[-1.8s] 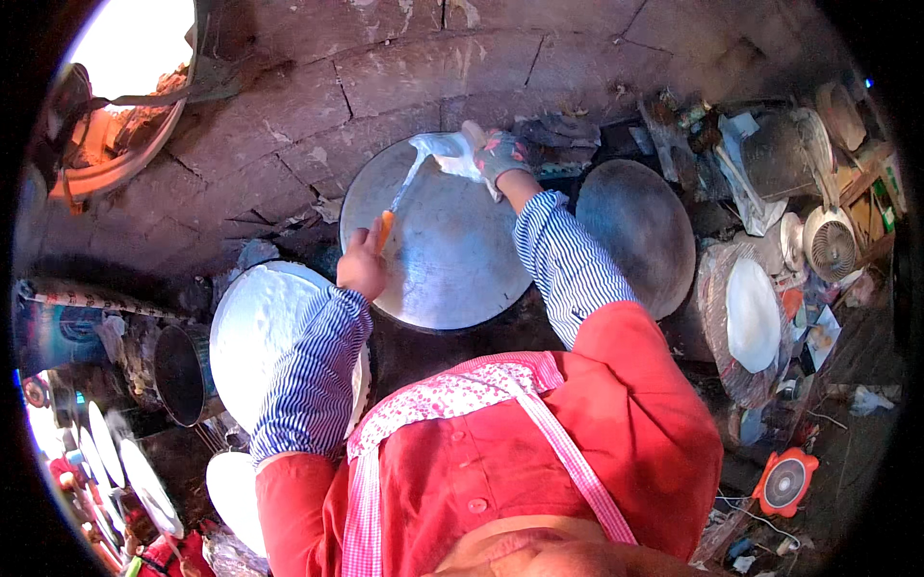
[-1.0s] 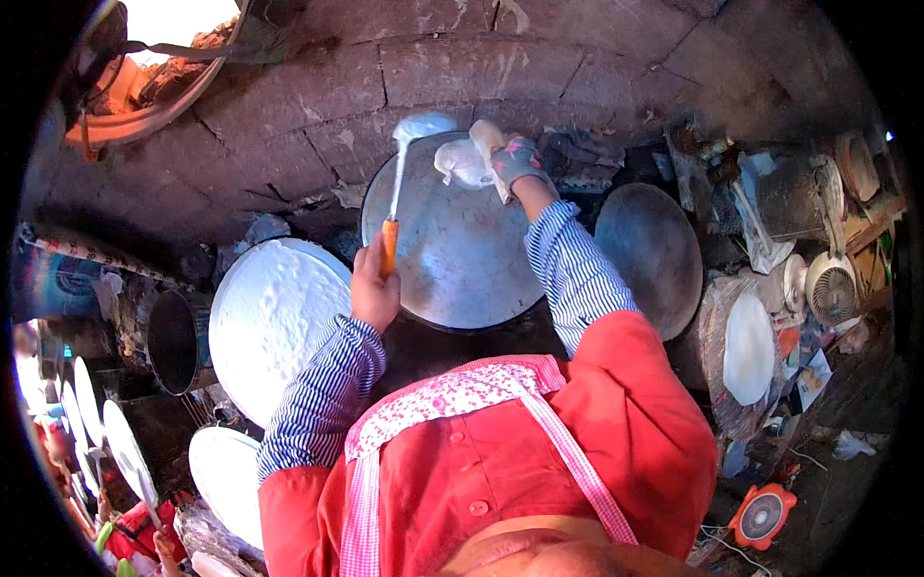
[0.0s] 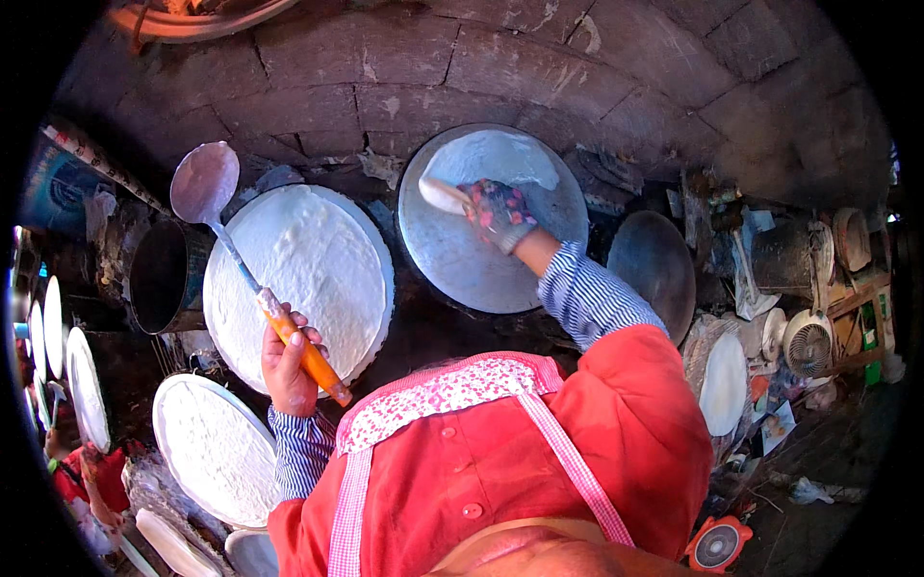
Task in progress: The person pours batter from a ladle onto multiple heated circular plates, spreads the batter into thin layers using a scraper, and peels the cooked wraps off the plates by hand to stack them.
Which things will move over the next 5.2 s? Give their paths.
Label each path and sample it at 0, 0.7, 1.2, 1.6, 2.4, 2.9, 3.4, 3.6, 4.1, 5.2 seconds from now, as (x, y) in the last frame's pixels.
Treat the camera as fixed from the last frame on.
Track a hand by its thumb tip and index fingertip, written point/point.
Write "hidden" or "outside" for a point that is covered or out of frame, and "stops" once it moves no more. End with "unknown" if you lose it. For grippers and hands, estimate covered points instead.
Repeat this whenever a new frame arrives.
metal ladle with orange handle: (251, 280) (256, 371) (304, 439) (323, 459) (359, 455) (348, 426) (357, 430) (361, 431) (363, 449) (300, 411)
semicircular batter scraper: (448, 195) (456, 235) (479, 265) (440, 258) (543, 251) (503, 281) (526, 257) (550, 196) (530, 168) (557, 166)
left hand: (297, 334)/(288, 306) (315, 408)/(297, 382) (362, 457)/(337, 436) (384, 471)/(356, 453) (413, 465)/(386, 449) (401, 446)/(377, 425) (409, 447)/(387, 427) (413, 452)/(389, 433) (419, 462)/(393, 446) (350, 435)/(333, 414)
right hand: (473, 198)/(474, 186) (484, 219)/(469, 206) (504, 240)/(483, 240) (461, 234)/(447, 236) (551, 226)/(537, 233) (523, 278)/(524, 262) (547, 252)/(550, 235) (561, 207)/(559, 191) (549, 162)/(537, 143) (551, 175)/(543, 172)

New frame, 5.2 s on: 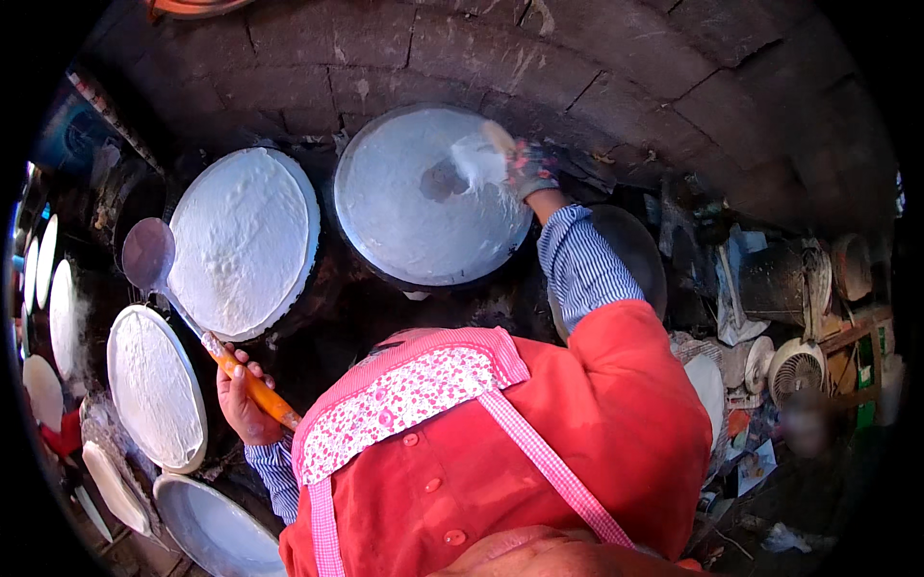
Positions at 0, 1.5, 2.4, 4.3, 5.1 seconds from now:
metal ladle with orange handle: (201, 332) (223, 306) (279, 265) (219, 523) (259, 521)
semicircular batter scraper: (501, 144) (503, 194) (456, 171) (471, 152) (166, 387)
left hand: (238, 367)/(231, 345) (263, 354)/(255, 332) (300, 318)/(295, 296) (248, 529)/(240, 515) (267, 532)/(275, 532)
right hand: (492, 151)/(488, 151) (504, 189)/(517, 188) (471, 170)/(476, 164) (489, 155)/(481, 143) (166, 389)/(156, 366)

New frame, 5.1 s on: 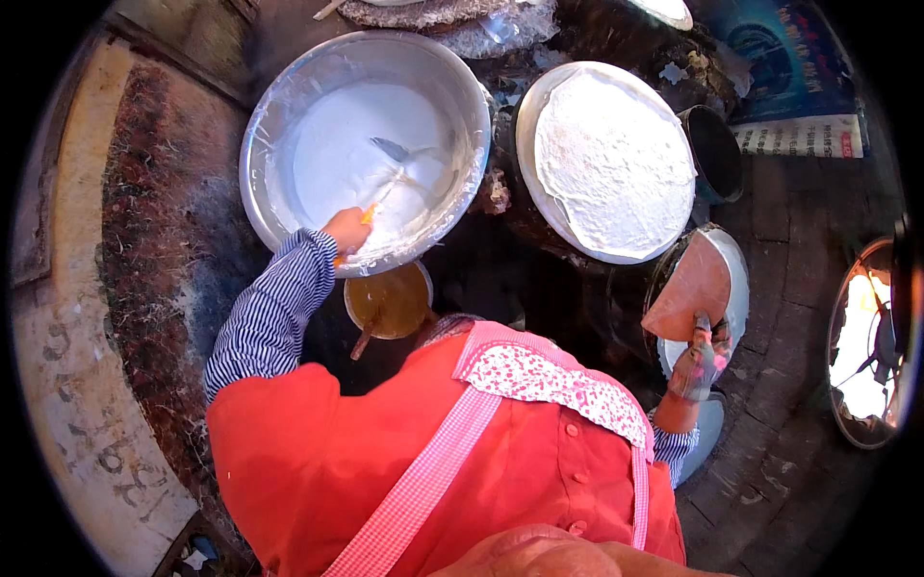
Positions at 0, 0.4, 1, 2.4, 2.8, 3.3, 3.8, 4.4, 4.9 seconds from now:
metal ladle with orange handle: (375, 205) (375, 204) (386, 222) (314, 233) (291, 238) (339, 229) (329, 263) (505, 324) (729, 370)
semicircular batter scraper: (689, 290) (689, 255) (681, 253) (354, 151) (283, 112) (598, 193) (626, 291) (621, 448) (622, 464)
left hand: (361, 216)/(355, 221) (374, 219)/(369, 222) (385, 235)/(382, 246) (299, 262)/(325, 267) (301, 295)/(320, 282) (325, 256)/(353, 254) (319, 265)/(339, 271) (457, 353)/(469, 352) (723, 359)/(712, 359)
right hand: (703, 320)/(713, 302) (706, 285)/(712, 267) (698, 277)/(701, 261) (388, 117)/(377, 108) (397, 40)/(375, 13) (636, 217)/(638, 189) (644, 306)/(649, 284) (625, 466)/(630, 450) (619, 472)/(620, 474)

